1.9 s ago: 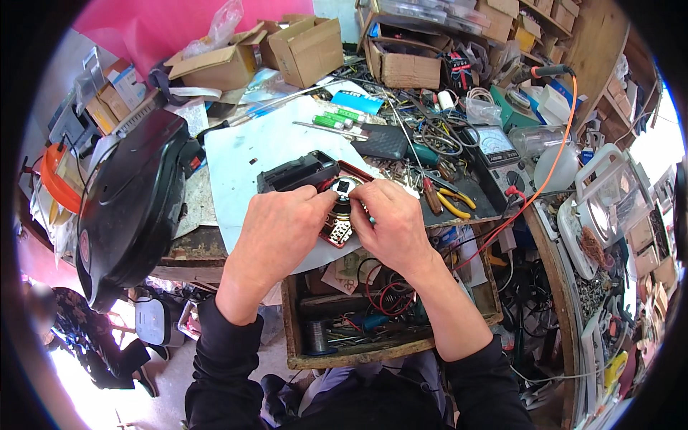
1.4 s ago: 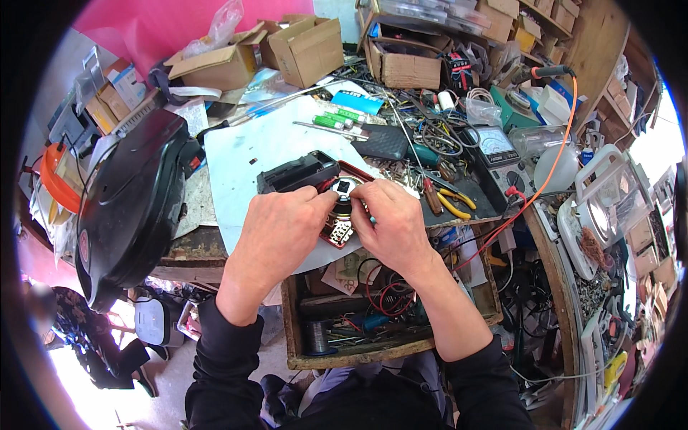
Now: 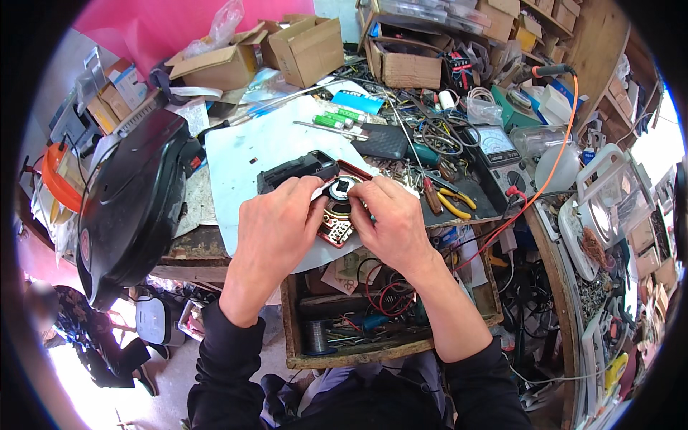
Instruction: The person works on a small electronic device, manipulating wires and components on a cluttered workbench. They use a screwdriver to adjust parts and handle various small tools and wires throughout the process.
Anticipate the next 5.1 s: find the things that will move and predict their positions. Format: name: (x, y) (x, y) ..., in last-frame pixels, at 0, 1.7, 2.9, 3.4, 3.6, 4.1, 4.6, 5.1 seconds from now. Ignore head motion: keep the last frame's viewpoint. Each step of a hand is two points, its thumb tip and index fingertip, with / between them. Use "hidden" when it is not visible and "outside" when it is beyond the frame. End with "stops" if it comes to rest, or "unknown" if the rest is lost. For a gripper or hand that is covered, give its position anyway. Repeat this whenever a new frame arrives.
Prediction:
metal tweezers: (320, 190) (330, 181) stops
left hand: (320, 199)/(317, 186) (331, 189)/(313, 192) (331, 193)/(320, 204) stops

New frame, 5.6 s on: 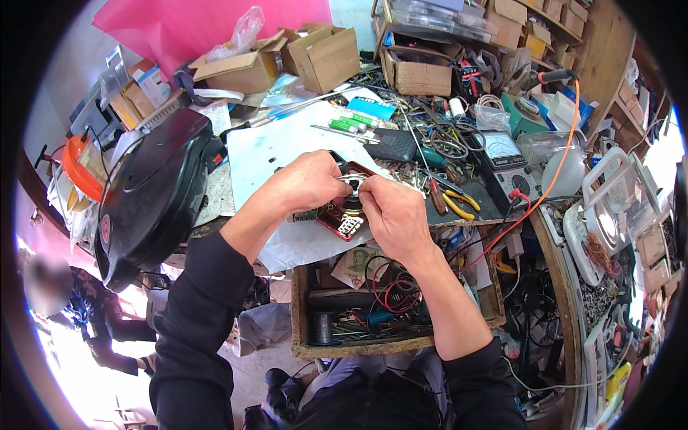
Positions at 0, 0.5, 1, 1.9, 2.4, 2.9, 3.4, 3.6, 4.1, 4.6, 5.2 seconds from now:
small green screwdriver: hidden hidden hidden hidden (379, 200) (383, 194) (380, 196) (380, 196) (401, 178) hidden hidden
metal tweezers: (345, 178) (346, 177) (345, 178) (344, 178) (343, 177) (320, 180) (328, 225) (329, 229) (357, 254) (362, 260) (397, 201)
left hand: (343, 194)/(336, 202) (345, 194)/(336, 202) (344, 193)/(335, 202) (344, 192)/(334, 203) (344, 193)/(334, 204) (332, 186)/(322, 202) (333, 226)/(325, 221) (336, 230)/(330, 222) (353, 260)/(364, 269) (357, 266)/(371, 274) (397, 275)/(399, 279)
right hand: (363, 195)/(368, 195) (364, 193)/(370, 194) (363, 193)/(369, 194) (364, 196)/(368, 195) (366, 194)/(370, 193) (374, 192)/(378, 188) (370, 197)/(376, 191) (371, 197)/(376, 192) (397, 180)/(404, 169) (366, 265)/(364, 254) (403, 210)/(402, 205)

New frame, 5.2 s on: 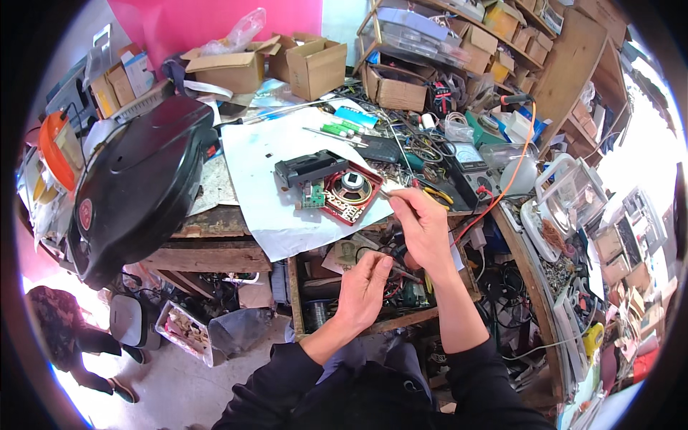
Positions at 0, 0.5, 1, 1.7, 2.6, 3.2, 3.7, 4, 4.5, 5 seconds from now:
metal tweezers: (385, 193) (364, 193) (360, 192) (360, 193) (361, 192) (377, 199) (378, 269) (364, 279) (358, 285) (372, 278)
left hand: (385, 259)/(385, 264) (397, 271)/(391, 273) (396, 268)/(392, 272) (395, 267)/(391, 269) (395, 270)/(392, 271) (372, 250)/(381, 257) (332, 229)/(375, 241) (329, 228)/(380, 239) (323, 229)/(375, 234) (309, 227)/(381, 230)
right hand: (391, 201)/(389, 197) (371, 200)/(371, 191) (369, 199)/(369, 191) (368, 200)/(369, 192) (369, 196)/(370, 190) (384, 204)/(387, 200) (387, 274)/(390, 267) (371, 285)/(372, 276) (375, 293)/(369, 278) (364, 283)/(365, 268)

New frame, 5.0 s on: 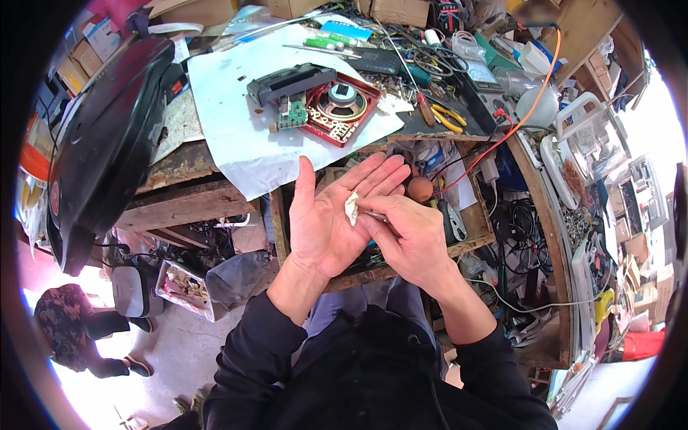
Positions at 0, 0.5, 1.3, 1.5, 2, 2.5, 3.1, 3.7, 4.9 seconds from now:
metal tweezers: (374, 215) (365, 219) (352, 224) (361, 220) (358, 216) (361, 218) (368, 212) (379, 196) (359, 219)
small crumpled white scrap: (351, 207) hidden hidden hidden (348, 211) (348, 205) (347, 203) (368, 180) (371, 183)
right hand: (365, 221)/(365, 202) (366, 221)/(358, 206) (359, 229)/(357, 216) (360, 225)/(361, 211) (360, 223)/(361, 210) (360, 224)/(354, 210) (360, 219)/(354, 207) (375, 200)/(374, 185) (359, 220)/(356, 208)

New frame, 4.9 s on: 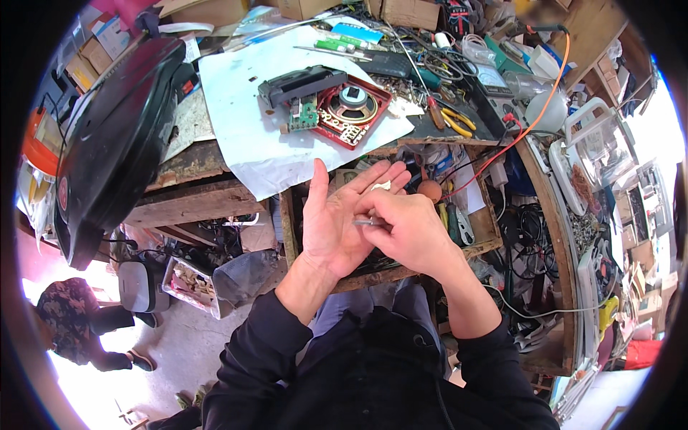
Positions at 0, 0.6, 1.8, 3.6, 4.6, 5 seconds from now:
metal tweezers: (368, 221) (403, 189) (384, 224) (378, 238) (367, 257) (366, 257)
small crumpled white scrap: (381, 186) (368, 205) (356, 255) (346, 284) hidden hidden
left hand: (311, 158)/(389, 164) (360, 180)/(377, 185) (344, 233)/(370, 227) (353, 254)/(366, 255) (350, 252)/(361, 247) (351, 253)/(362, 249)
right hand: (367, 222)/(365, 210) (379, 190)/(377, 194) (373, 233)/(372, 225) (380, 236)/(375, 240) (373, 262)/(375, 253) (371, 262)/(376, 255)

